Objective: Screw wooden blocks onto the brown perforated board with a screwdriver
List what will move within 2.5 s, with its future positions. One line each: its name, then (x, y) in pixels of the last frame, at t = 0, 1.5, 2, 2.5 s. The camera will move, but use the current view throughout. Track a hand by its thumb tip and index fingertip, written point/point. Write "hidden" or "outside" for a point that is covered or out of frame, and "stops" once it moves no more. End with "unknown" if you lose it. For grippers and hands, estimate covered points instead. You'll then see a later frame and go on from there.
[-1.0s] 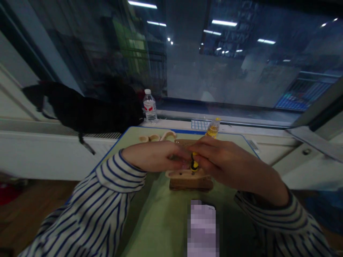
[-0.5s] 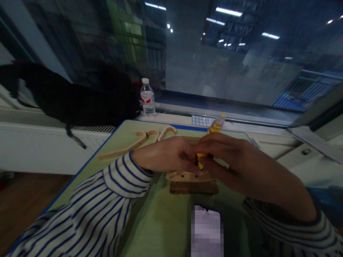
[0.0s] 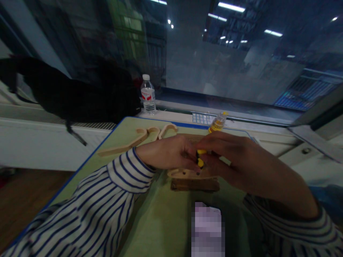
right hand: (205, 159)/(190, 150) (203, 156)/(198, 154) (202, 161)/(191, 148) (202, 161)/(197, 156)

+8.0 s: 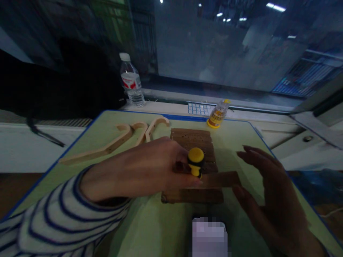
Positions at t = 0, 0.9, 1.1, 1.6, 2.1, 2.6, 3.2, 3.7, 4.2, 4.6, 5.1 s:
yellow and black screwdriver: (196, 162) (202, 163) (202, 163) (201, 165) (204, 164) (203, 164) stops
hook-shaped wooden block: (206, 181) (186, 185) stops
left hand: (200, 180)/(183, 181) (205, 183)/(199, 183) (204, 182)/(196, 182) (202, 183)/(200, 182) (204, 181)/(195, 181) (203, 180)/(195, 180) (203, 181)/(199, 180) (202, 179)/(197, 180) (201, 178)/(193, 183) (202, 179)/(198, 179) (201, 177)/(195, 180)
right hand: (236, 188)/(247, 156) (208, 170)/(197, 164) (205, 169)/(197, 171) (204, 171)/(187, 158) (206, 173)/(199, 167) (207, 166)/(205, 170) (203, 167)/(203, 170) (200, 173)/(194, 171) (204, 176)/(200, 170) (211, 170)/(202, 170) (202, 172)/(200, 172)

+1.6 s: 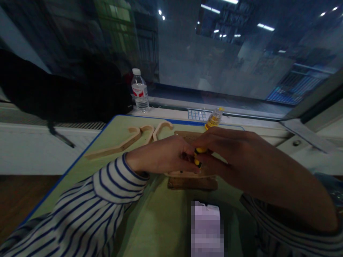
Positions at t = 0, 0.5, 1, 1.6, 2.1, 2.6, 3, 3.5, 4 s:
right hand: (201, 158)/(189, 150) (202, 157)/(197, 155) (202, 153)/(202, 158) (200, 153)/(200, 158) (198, 158)/(194, 159) (201, 159)/(198, 158) (206, 156)/(200, 158) (199, 158)/(198, 160) (200, 155)/(198, 161)

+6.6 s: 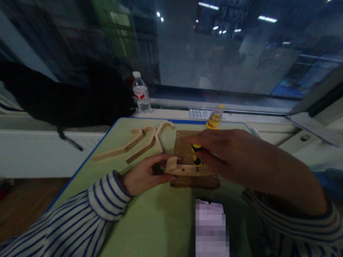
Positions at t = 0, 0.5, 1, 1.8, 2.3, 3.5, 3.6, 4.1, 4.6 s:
right hand: (200, 152)/(192, 152) (200, 158)/(195, 160) (198, 157)/(194, 159) (193, 156)/(187, 154) (195, 154)/(191, 158) (194, 155)/(190, 156) (193, 154)/(191, 157) (195, 159)/(188, 159) (195, 159)/(192, 159)

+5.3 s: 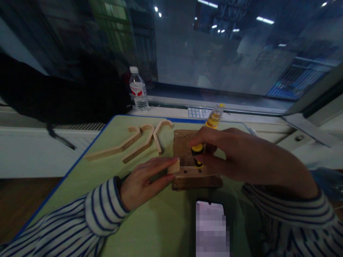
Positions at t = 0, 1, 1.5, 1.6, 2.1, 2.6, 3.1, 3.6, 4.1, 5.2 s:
right hand: (202, 158)/(191, 154) (196, 156)/(188, 150) (201, 158)/(186, 158) (200, 156)/(190, 156) (197, 163)/(191, 163) (202, 157)/(190, 148) (207, 162)/(192, 148) (206, 160)/(192, 146) (201, 162)/(190, 146) (204, 162)/(186, 149)

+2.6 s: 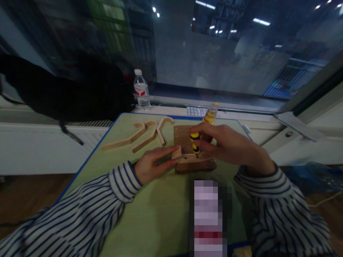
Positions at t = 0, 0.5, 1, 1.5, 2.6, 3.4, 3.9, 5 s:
left hand: (175, 162)/(178, 146) (173, 162)/(177, 148) (172, 163)/(177, 149) (173, 163)/(178, 149) (173, 163)/(179, 149) (175, 162)/(178, 149) (201, 154)/(201, 151) (199, 155)/(200, 155)
right hand: (198, 144)/(188, 137) (202, 148)/(190, 136) (202, 146)/(190, 135) (198, 148)/(188, 136) (200, 148)/(185, 137) (201, 148)/(188, 136) (207, 143)/(193, 140) (203, 145)/(190, 140)

